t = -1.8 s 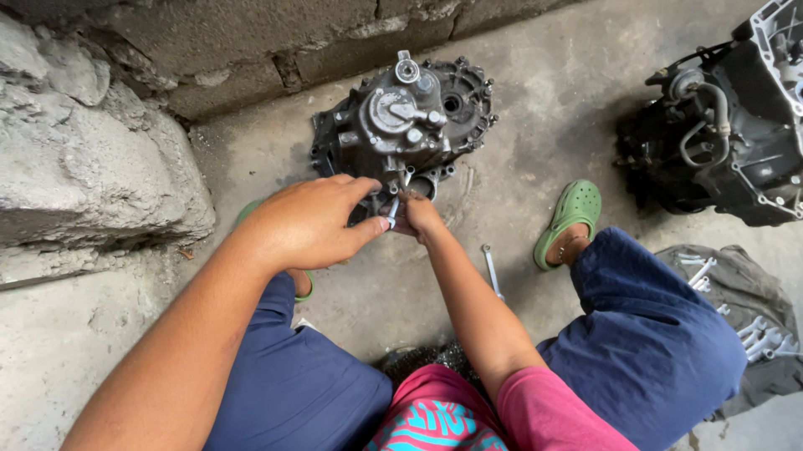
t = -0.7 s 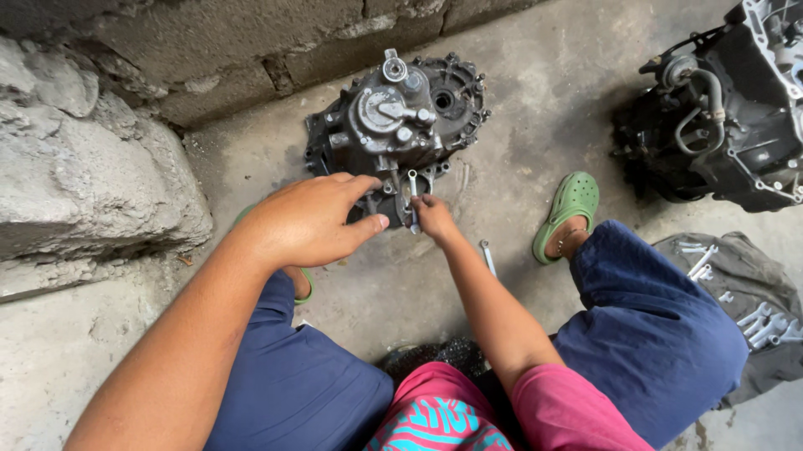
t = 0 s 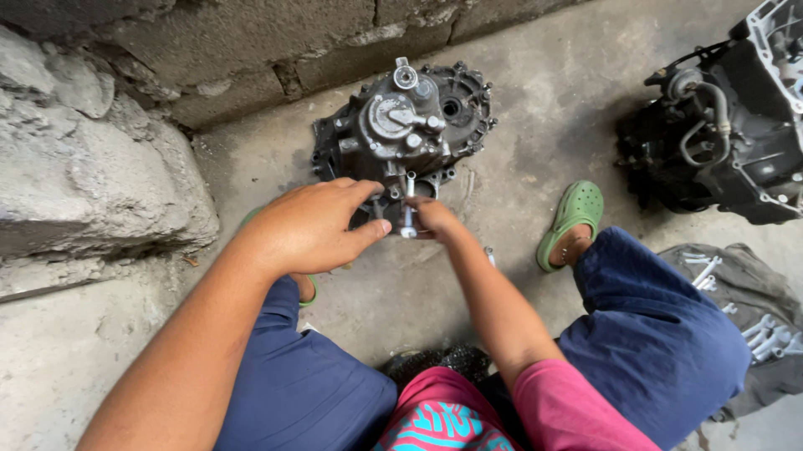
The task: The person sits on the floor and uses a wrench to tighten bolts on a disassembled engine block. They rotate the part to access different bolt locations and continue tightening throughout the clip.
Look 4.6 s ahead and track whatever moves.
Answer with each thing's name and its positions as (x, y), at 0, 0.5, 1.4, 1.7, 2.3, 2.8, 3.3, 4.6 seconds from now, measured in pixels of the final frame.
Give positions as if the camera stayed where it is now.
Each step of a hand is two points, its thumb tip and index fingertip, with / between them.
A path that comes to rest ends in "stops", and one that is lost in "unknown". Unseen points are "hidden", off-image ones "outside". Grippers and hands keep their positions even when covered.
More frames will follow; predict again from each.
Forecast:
small silver combination wrench: (409, 204) (437, 173) (423, 199) (437, 167) (413, 201) (434, 172) (425, 198) (424, 204)
right hand: (407, 197)/(397, 202) (439, 167)/(449, 168) (418, 197)/(413, 202) (441, 165)/(451, 156) (408, 195)/(403, 204) (435, 170)/(449, 162) (421, 194)/(416, 201) (420, 195)/(418, 201)

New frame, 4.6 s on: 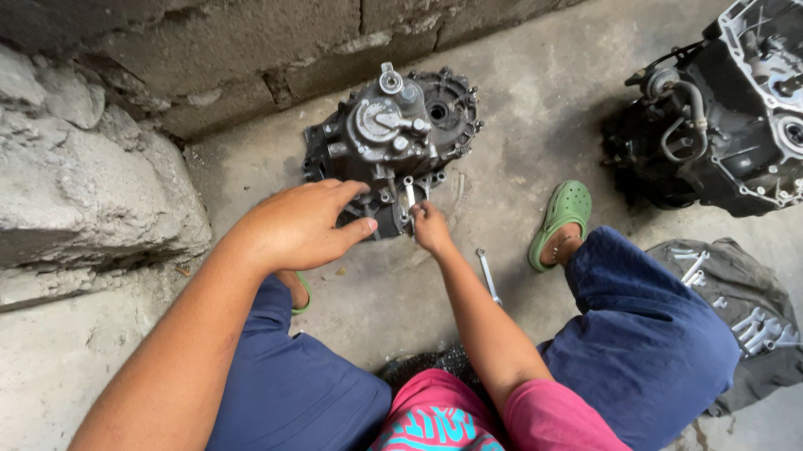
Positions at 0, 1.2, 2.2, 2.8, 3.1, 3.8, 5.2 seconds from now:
small silver combination wrench: (413, 205) (429, 171) (378, 240) (415, 250) (428, 248) (426, 257) (437, 116)
left hand: (370, 229)/(362, 191) (363, 225)/(354, 186) (331, 241)/(319, 208) (384, 202)/(375, 209) (380, 203)/(386, 222) (384, 198)/(384, 211) (400, 218)/(373, 221)
right hand: (409, 197)/(407, 203) (429, 172)/(438, 161) (379, 224)/(361, 237) (408, 237)/(401, 249) (420, 233)/(414, 246) (418, 241)/(412, 257) (399, 112)/(441, 103)

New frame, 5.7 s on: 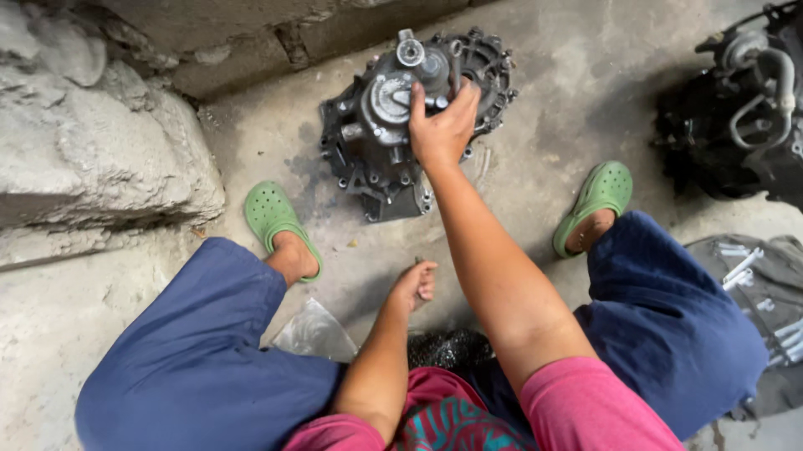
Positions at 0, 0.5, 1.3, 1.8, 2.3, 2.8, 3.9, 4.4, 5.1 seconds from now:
gray metal gearbox housing: (412, 120) (411, 129) (411, 124) (411, 126) (418, 123) (424, 123) (441, 101) (440, 110) (448, 115)
small silver combination wrench: (457, 75) (457, 77) (469, 86) (476, 90) (483, 95) (519, 120) (529, 53) (477, 197) (472, 198)
long dark bolt: (419, 264) (300, 170) (222, 272) hidden hidden hidden hidden hidden hidden
left hand: (439, 231)/(429, 252) (315, 183)/(298, 169) (226, 272)/(220, 275) (245, 251)/(236, 250) (401, 157)/(375, 62) (428, 153)/(394, 83) (486, 120)/(431, 72) (489, 122)/(431, 76) (500, 121)/(439, 72)
right hand: (411, 73)/(460, 64) (410, 79)/(472, 70) (426, 95)/(461, 86) (428, 96)/(458, 90) (456, 91)/(473, 92) (505, 93)/(510, 113) (520, 40)/(524, 61) (475, 188)/(466, 204) (469, 181)/(464, 204)

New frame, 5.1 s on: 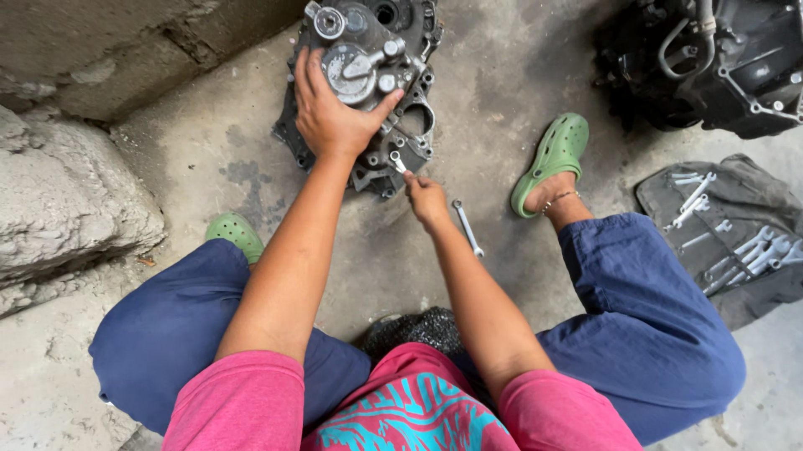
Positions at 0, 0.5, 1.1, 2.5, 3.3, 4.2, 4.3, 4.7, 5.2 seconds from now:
larger silver combination wrench: (468, 228) (468, 228) (468, 228) (420, 238) (455, 233) (451, 235) (453, 237) (454, 238) (450, 244)
left hand: (405, 84)/(316, 35) (401, 92)/(318, 46) (399, 169)/(383, 169) (416, 158)/(421, 179) (407, 146)/(427, 180) (404, 147)/(426, 177) (403, 147)/(425, 177) (402, 147)/(424, 176) (402, 152)/(434, 188)
right hand: (398, 157)/(399, 184) (398, 172)/(410, 179) (429, 168)/(423, 185) (413, 237)/(429, 242) (451, 222)/(456, 239) (447, 226)/(449, 240) (447, 226)/(449, 243) (432, 216)/(451, 249) (433, 216)/(436, 245)

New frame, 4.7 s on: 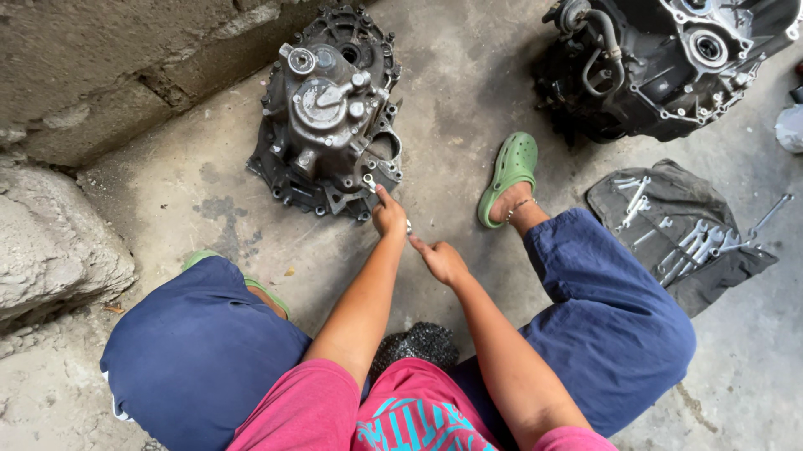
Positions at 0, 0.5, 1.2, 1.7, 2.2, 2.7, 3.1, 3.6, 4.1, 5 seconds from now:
larger silver combination wrench: (430, 256) (427, 261) (422, 265) (427, 271) (446, 234) (446, 240) (463, 237) (451, 240) (459, 243) (460, 246)
left hand: (372, 168)/(396, 196) (373, 173)/(407, 206) (372, 177)/(400, 214) (371, 178)/(401, 213) (372, 178)/(404, 204) (372, 179)/(402, 202) (398, 174)/(407, 194) (408, 228)/(394, 227) (422, 233)/(413, 225) (431, 234)/(414, 220)
right hand: (407, 233)/(428, 265) (407, 232)/(413, 261) (410, 247)/(413, 249) (411, 237)/(404, 255) (414, 232)/(423, 232) (417, 232)/(426, 230) (418, 228)/(432, 227) (412, 229)/(423, 226) (414, 232)/(427, 229) (427, 232)/(433, 231)

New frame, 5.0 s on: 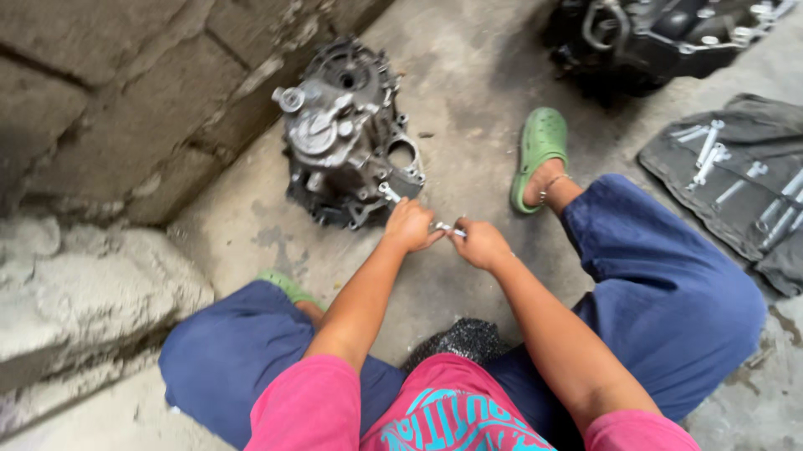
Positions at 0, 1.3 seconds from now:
larger silver combination wrench: (469, 237) (438, 206)
left hand: (449, 231)/(431, 220) (431, 208)/(426, 212)
right hand: (443, 230)/(452, 228) (435, 186)/(430, 190)

